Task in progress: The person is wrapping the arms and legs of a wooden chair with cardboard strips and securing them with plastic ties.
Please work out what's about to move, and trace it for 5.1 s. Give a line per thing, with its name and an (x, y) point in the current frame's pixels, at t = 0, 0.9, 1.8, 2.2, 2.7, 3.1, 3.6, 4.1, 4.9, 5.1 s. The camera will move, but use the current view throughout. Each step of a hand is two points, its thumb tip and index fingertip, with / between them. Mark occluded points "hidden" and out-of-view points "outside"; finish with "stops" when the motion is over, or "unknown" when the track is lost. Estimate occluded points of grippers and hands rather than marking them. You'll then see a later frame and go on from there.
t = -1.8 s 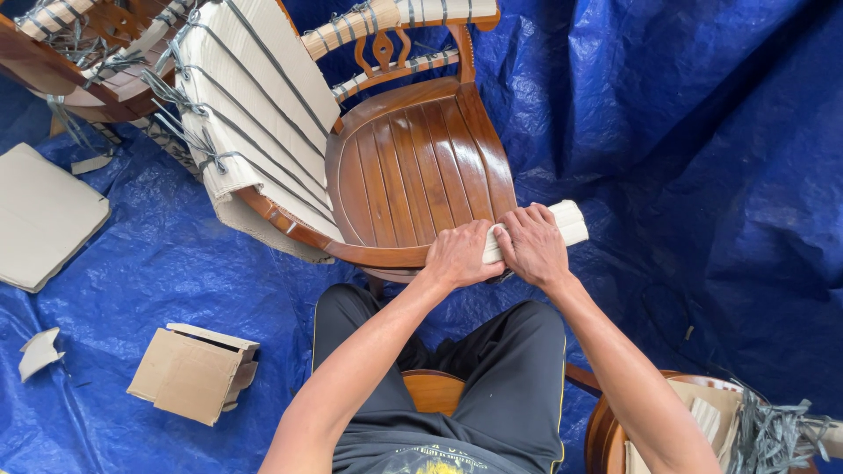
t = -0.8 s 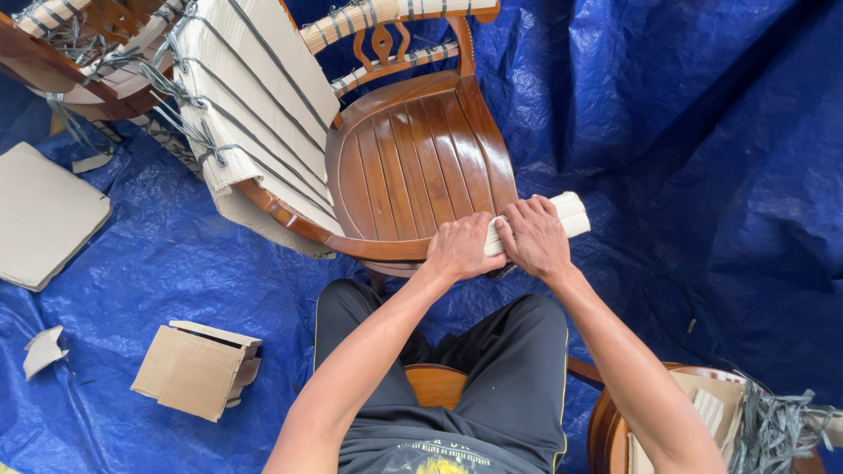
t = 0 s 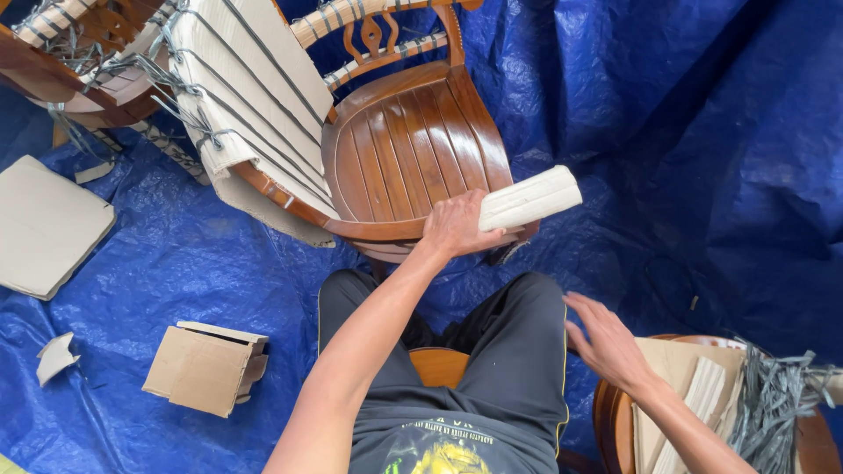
white cardboard strip: (528, 200) (493, 169) (489, 178) (504, 171) (521, 188) (520, 189) (524, 192) (527, 192) (528, 183) (525, 183)
gray plastic tie: hidden hidden outside outside (501, 249) hidden hidden hidden (492, 233) (490, 225)
left hand: (501, 229)/(482, 202) (445, 197)/(443, 153) (434, 191)/(443, 163) (453, 188)/(460, 161) (484, 224)/(473, 181) (490, 225)/(477, 189) (501, 223)/(473, 197) (503, 214)/(474, 195) (479, 200)/(483, 181) (475, 199)/(484, 184)
right hand: (567, 324)/(566, 296) outside outside outside (511, 260)/(503, 263) (485, 216)/(485, 205) (483, 213)/(481, 201) (481, 211)/(477, 201) (500, 246)/(501, 250) (497, 234)/(505, 234)

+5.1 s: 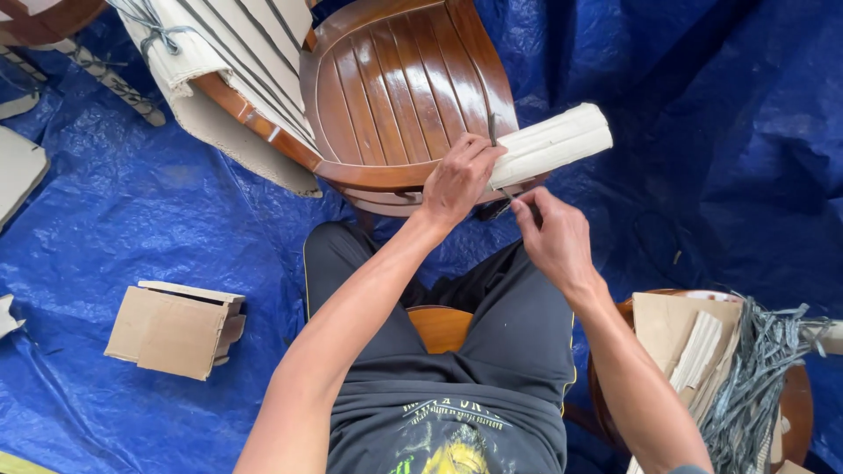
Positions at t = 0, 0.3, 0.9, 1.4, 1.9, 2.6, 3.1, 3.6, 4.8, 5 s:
gray plastic tie: (506, 192) (500, 161) (498, 165) (506, 149) (502, 175) (502, 170) (498, 167) (493, 159) (491, 138) (489, 133)
left hand: (489, 163)/(500, 147) (490, 156)/(497, 133) (495, 167)/(493, 145) (517, 147)/(514, 124) (495, 165)/(494, 158) (505, 149)/(490, 163) (496, 153)/(497, 154) (483, 131)/(478, 137) (485, 136)/(480, 131) (489, 134)/(484, 126)
right hand: (515, 202)/(522, 202) (503, 153)/(514, 152) (496, 144)/(500, 149) (503, 160)/(494, 163) (504, 164)/(497, 160) (508, 172)/(509, 157) (509, 177)/(505, 160) (502, 181)/(504, 174) (491, 133)/(493, 143) (492, 139)/(490, 142)

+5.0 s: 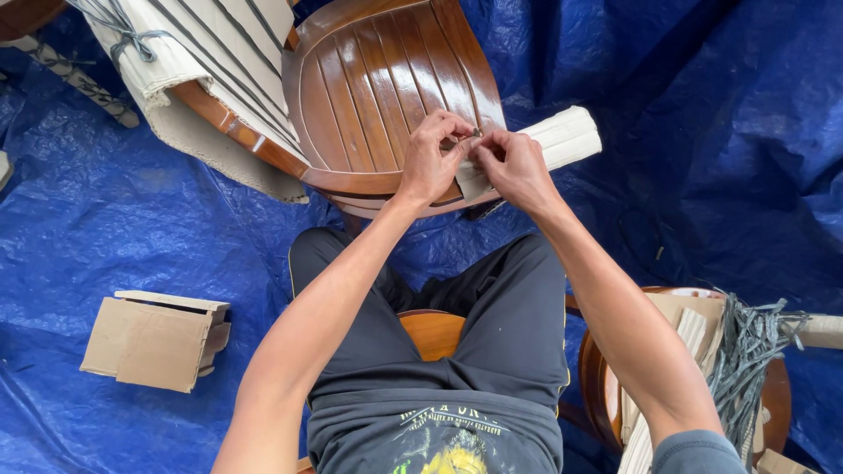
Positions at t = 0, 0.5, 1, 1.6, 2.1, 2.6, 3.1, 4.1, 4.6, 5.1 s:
gray plastic tie: (476, 140) (490, 155) (475, 163) (479, 162) (481, 163) (481, 167) (479, 166) (488, 161) (497, 154) (479, 158)
left hand: (475, 140)/(470, 132) (471, 161)/(469, 156) (472, 154)/(482, 136) (475, 160)/(482, 142) (480, 155)/(471, 141) (476, 154)/(482, 150) (478, 154)/(475, 152) (474, 130)/(479, 129) (434, 112)/(443, 113) (416, 118)/(421, 119)
right hand: (478, 146)/(476, 148) (483, 143)/(482, 155) (482, 157)/(479, 156) (484, 170)/(484, 157) (488, 163)/(490, 154) (483, 161)/(492, 155) (485, 162)/(491, 154) (492, 236)/(497, 229) (625, 338)/(628, 338) (681, 373)/(689, 377)

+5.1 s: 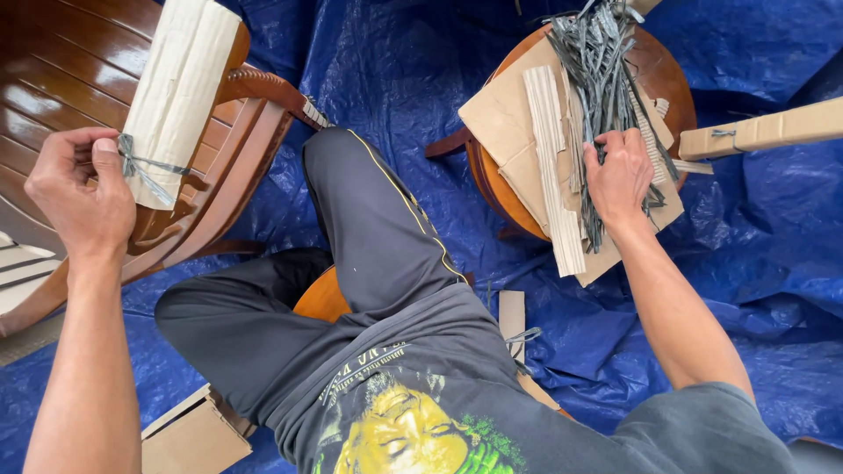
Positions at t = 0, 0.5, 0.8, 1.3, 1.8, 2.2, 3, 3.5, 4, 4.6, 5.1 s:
gray plastic tie: (134, 159) (119, 164) (121, 166) (101, 172) (125, 191) stops
gray plastic tie: hidden (609, 119) (683, 112) (717, 63) (303, 142) (281, 134) (235, 118) (294, 139) (288, 135) (254, 120) (214, 97)
left hand: (99, 150)/(109, 145) (92, 147)/(103, 142) (99, 151)/(110, 146) (97, 132)/(106, 125) (203, 120)/(201, 116) (211, 93)/(249, 121) (228, 116)/(199, 104) (205, 104)/(198, 92) (206, 98)/(204, 97) (212, 105)/(206, 95) (224, 106)/(222, 97)
right hand: (590, 147)/(599, 145) (624, 132)/(618, 143) (701, 114)/(691, 130) (709, 91)/(694, 105) (307, 146)/(306, 157) (283, 138)/(283, 141) (300, 139)/(301, 151) (305, 139)/(306, 156) (301, 130)/(302, 147) (244, 90)/(250, 108) (195, 77)/(215, 87)

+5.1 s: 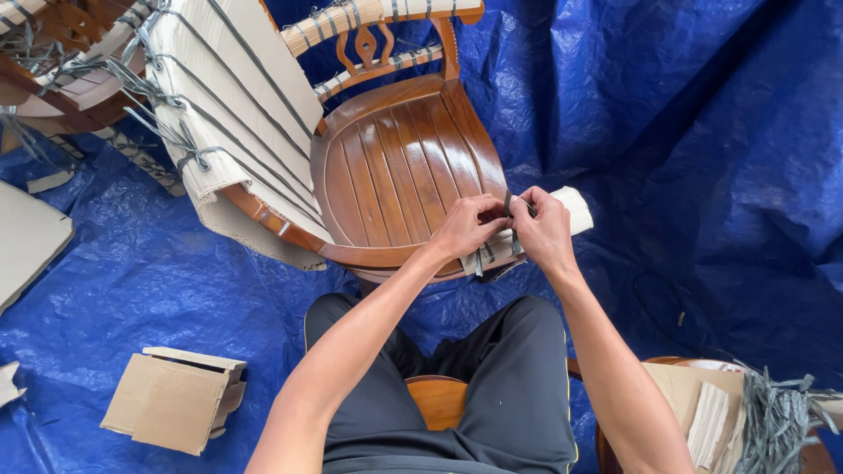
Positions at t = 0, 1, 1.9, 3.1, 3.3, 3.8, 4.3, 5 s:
gray plastic tie: (510, 213) (524, 211) (517, 214) (518, 228) (512, 238) (510, 240) (513, 242) (517, 237)
left hand: (509, 221)/(509, 214) (498, 197)/(489, 197) (521, 207)/(521, 200) (501, 221)/(499, 217) (503, 221)/(497, 220) (516, 215)/(504, 222) (514, 218)/(504, 224) (515, 217)/(514, 220)
right hand: (516, 200)/(517, 210) (521, 217)/(520, 222) (508, 215)/(503, 210) (506, 226)/(508, 221) (512, 233)/(515, 220) (517, 231)/(520, 225) stops

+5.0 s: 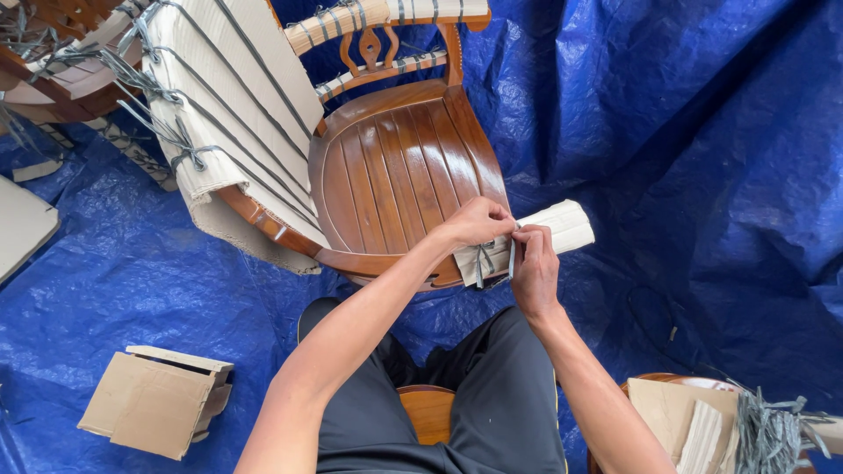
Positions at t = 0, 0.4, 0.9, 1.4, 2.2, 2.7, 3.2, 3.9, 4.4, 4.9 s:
gray plastic tie: (512, 246) (504, 237) (506, 238) (508, 233) (515, 225) (514, 229) stops
left hand: (511, 225)/(510, 228) (502, 217)/(494, 216) (500, 212)/(491, 214) (498, 211)/(490, 211) (500, 209)/(493, 209) (513, 221)/(510, 214) (510, 210)/(500, 207) (497, 211)/(505, 206) (505, 228)/(504, 215) (507, 223)/(500, 208)
right hand: (515, 238)/(519, 235) (507, 245)/(509, 242) (513, 247)/(516, 247) (512, 244)/(515, 233) (520, 216)/(515, 222) (509, 215)/(512, 218) (510, 216)/(507, 222) (507, 219)/(508, 227) (508, 226)/(514, 228) (509, 227)/(517, 218)

